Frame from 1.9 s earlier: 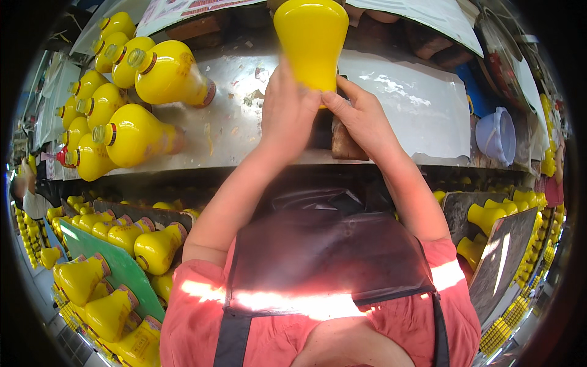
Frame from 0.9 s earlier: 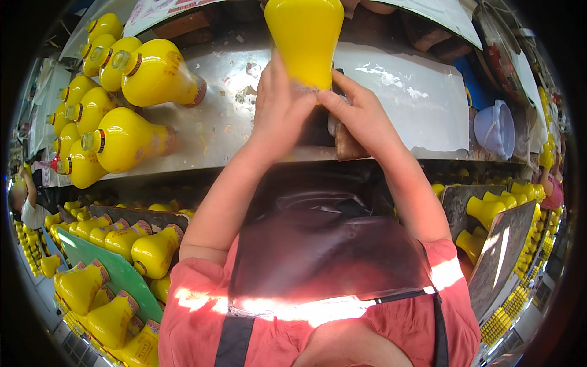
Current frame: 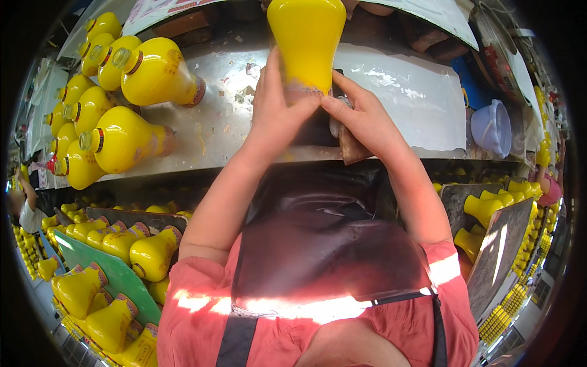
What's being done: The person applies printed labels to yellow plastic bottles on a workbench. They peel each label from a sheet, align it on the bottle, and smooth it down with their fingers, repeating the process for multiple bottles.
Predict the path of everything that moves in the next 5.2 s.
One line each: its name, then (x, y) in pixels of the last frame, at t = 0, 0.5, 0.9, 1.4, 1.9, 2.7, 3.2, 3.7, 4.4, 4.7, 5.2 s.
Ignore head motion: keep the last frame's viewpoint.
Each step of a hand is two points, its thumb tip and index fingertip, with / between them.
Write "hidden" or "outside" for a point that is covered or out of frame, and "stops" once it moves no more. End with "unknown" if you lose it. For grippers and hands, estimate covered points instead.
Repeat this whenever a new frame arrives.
brown scraper: (352, 146) (329, 67) (303, 78) (343, 91) (333, 121) (344, 69) (327, 109) (347, 97) (340, 139) (345, 142) (346, 141)
left hand: (320, 96)/(282, 47) (321, 98)/(285, 46) (324, 101)/(292, 47) (316, 101)/(312, 56) (309, 100)/(296, 43) (313, 98)/(287, 43) (306, 101)/(279, 42) (313, 103)/(288, 45) (312, 89)/(277, 45) (312, 91)/(274, 43) (309, 93)/(278, 47)
right hand: (325, 98)/(321, 70) (335, 79)/(331, 61) (320, 85)/(305, 67) (339, 92)/(348, 73) (340, 109)/(347, 96) (339, 79)/(337, 60) (337, 100)/(343, 86) (348, 84)/(350, 72) (323, 86)/(319, 72) (321, 89)/(320, 66) (314, 96)/(317, 69)

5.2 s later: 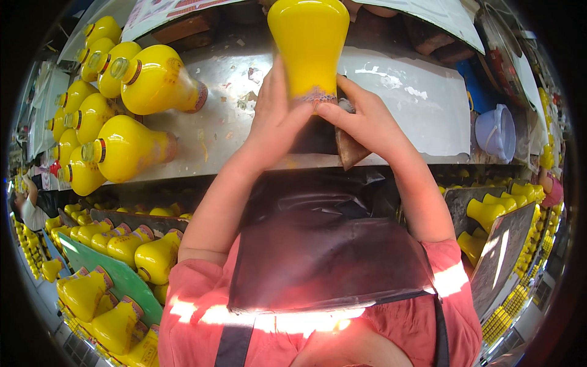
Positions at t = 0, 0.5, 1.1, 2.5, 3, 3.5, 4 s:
yellow bottle: (309, 46) (311, 48) (311, 36) (297, 39) (296, 38) (303, 42) (306, 44)
brown scraper: (349, 149) (366, 105) hidden (338, 60) (345, 54) (322, 132) (326, 130)
left hand: (312, 100)/(280, 52) (313, 108)/(279, 54) (322, 110)/(285, 55) (298, 98)/(274, 52) (292, 100)/(288, 67) (315, 105)/(276, 49) (316, 107)/(279, 54)
right hand: (317, 104)/(320, 74) (357, 81)/(342, 75) (317, 94)/(291, 77) (344, 70)/(349, 42) (342, 64)/(361, 46) (341, 127)/(340, 119) (344, 134)/(342, 129)

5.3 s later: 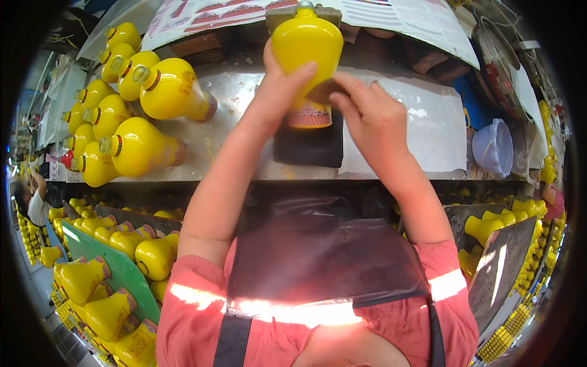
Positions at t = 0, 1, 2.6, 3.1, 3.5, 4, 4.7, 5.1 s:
yellow bottle: (308, 61) (309, 60) (301, 79) (300, 73) (305, 69) (309, 65) (309, 68) (311, 62)
brown scraper: (324, 93) (340, 101) (434, 58) (426, 78) (421, 86) (448, 77) (400, 98) (353, 121)
printed label with characters: hidden outside outside (417, 8) (418, 21) (414, 26) (294, 38) (305, 41)
left hand: (318, 61)/(284, 35) (315, 64)/(284, 39) (302, 102)/(282, 65) (301, 92)/(282, 59) (299, 82)/(265, 47) (311, 78)/(288, 44) (312, 39)/(286, 19) (312, 68)/(267, 30)
right hand: (342, 102)/(335, 84) (347, 105)/(352, 88) (426, 24)/(417, 18) (424, 42)/(419, 37) (419, 49)/(416, 35) (422, 28)/(418, 37) (336, 94)/(321, 69) (336, 84)/(327, 58)

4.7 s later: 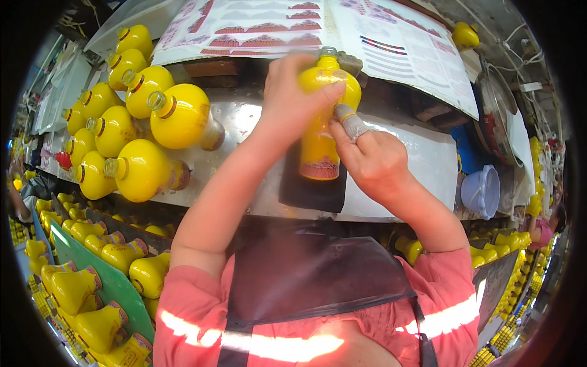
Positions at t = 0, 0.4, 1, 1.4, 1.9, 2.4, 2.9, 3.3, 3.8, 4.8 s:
brown scraper: (403, 155) (360, 176) (366, 154) (359, 156) (365, 183) (350, 183) (347, 185) (360, 174) (348, 158) (359, 154)
printed label with characters: (327, 103) (338, 110) (330, 103) (333, 106) (333, 110) (331, 112) (331, 112) (331, 111) (333, 102) (325, 96)
left hand: (331, 87)/(307, 58) (327, 117)/(287, 68) (330, 128)/(302, 71) (331, 125)/(309, 70) (303, 130)/(285, 91) (310, 123)/(283, 84) (315, 130)/(284, 86) (314, 124)/(286, 78) (329, 115)/(320, 73) (336, 119)/(314, 66)
right hand: (346, 145)/(337, 121) (349, 137)/(345, 112) (348, 108)/(338, 71) (346, 110)/(341, 71) (341, 139)/(360, 95) (338, 129)/(361, 94) (333, 133)/(363, 94) (349, 121)/(364, 88) (336, 102)/(352, 72) (338, 111)/(329, 76)

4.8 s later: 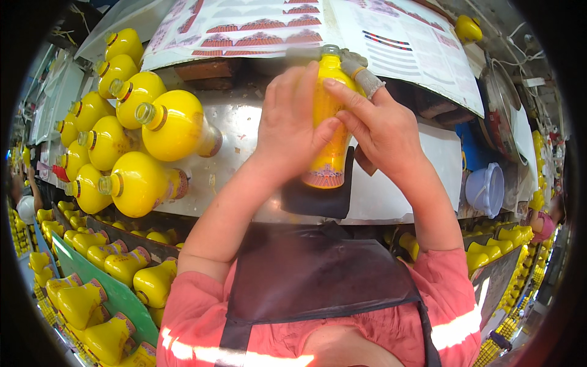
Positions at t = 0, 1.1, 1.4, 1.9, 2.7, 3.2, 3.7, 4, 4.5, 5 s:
brown scraper: (364, 160) (330, 171) (359, 176) (356, 182) (353, 119) (378, 97) (364, 134) (356, 139) (349, 157) (356, 157)
left hand: (339, 121)/(314, 65) (314, 138)/(289, 93) (306, 138)/(284, 96) (307, 139)/(287, 94) (312, 141)/(284, 90) (323, 72)/(318, 63) (323, 72)/(323, 66) (319, 69)/(322, 66) (318, 68)/(319, 66) (318, 75)/(319, 67)
right hand: (341, 113)/(331, 76) (347, 180)/(338, 175) (354, 133)/(357, 113) (341, 142)/(348, 105) (359, 117)/(369, 97) (381, 75)/(379, 67) (348, 79)/(341, 73) (344, 80)/(342, 70) (338, 108)/(338, 73) (337, 114)/(337, 80)

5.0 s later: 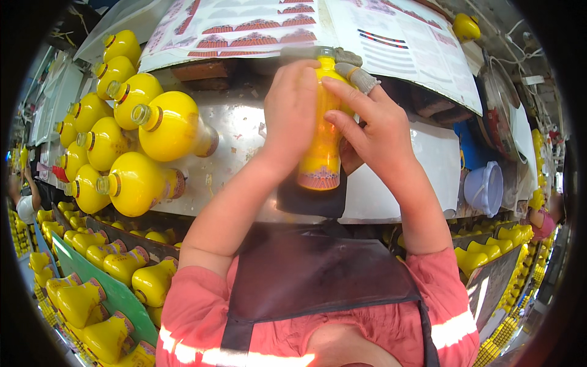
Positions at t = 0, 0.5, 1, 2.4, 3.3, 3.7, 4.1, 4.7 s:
brown scraper: (350, 156) (356, 156) (358, 157) hidden (365, 126) (349, 118) (354, 65) (336, 54)
left hand: (312, 74)/(313, 66) (310, 85)/(311, 62) (305, 72)/(312, 69) (321, 82)/(319, 66) (297, 78)/(301, 65) (302, 83)/(299, 65) (321, 97)/(304, 68) (329, 82)/(313, 60)
right hand: (331, 113)/(330, 79) (334, 115)/(335, 71) (336, 116)/(337, 73) (314, 195)/(302, 189) (357, 138)/(368, 129) (353, 114)/(364, 94) (356, 61)/(362, 42) (340, 47)/(340, 35)

